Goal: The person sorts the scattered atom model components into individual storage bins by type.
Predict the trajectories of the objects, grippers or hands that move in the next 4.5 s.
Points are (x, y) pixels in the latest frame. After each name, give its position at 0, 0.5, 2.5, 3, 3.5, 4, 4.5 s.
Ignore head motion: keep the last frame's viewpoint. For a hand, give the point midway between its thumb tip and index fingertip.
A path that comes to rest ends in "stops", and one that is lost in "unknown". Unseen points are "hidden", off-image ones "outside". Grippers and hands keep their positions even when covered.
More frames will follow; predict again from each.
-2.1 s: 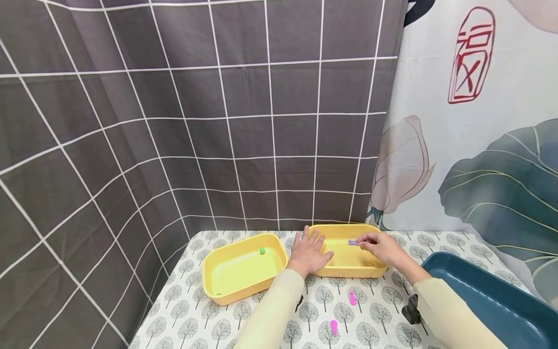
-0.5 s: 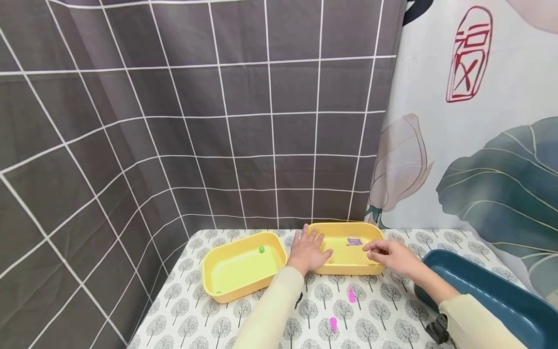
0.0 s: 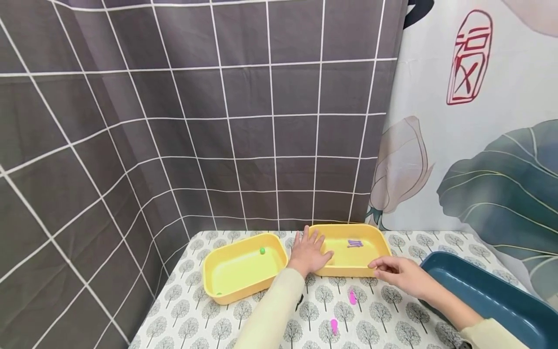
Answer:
thin purple bond stick: hidden hidden hidden hidden (379, 316) (369, 283) (361, 256)
right hand: (377, 273) (391, 299) unknown

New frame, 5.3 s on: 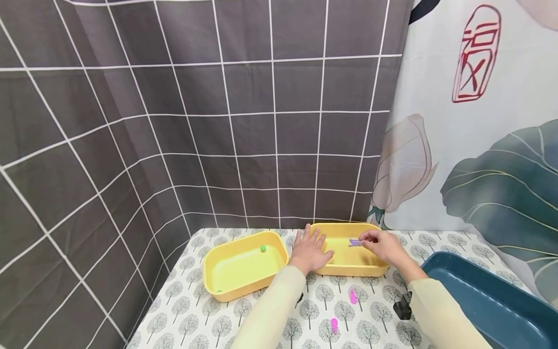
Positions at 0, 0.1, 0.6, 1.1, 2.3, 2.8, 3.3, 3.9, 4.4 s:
thin purple bond stick: (357, 240) (359, 257) (359, 257) hidden hidden hidden hidden hidden hidden
right hand: (366, 243) (366, 242) (383, 244) (415, 253) (492, 287) unknown

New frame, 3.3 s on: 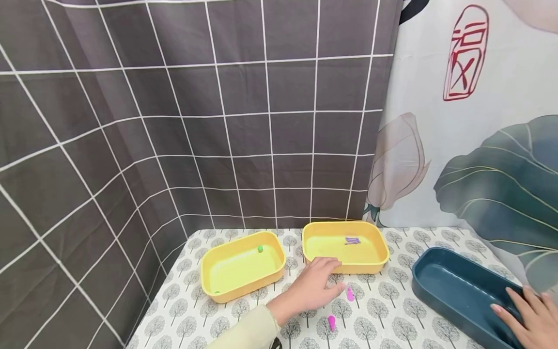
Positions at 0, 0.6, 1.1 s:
left hand: (348, 275) (340, 312) (337, 323)

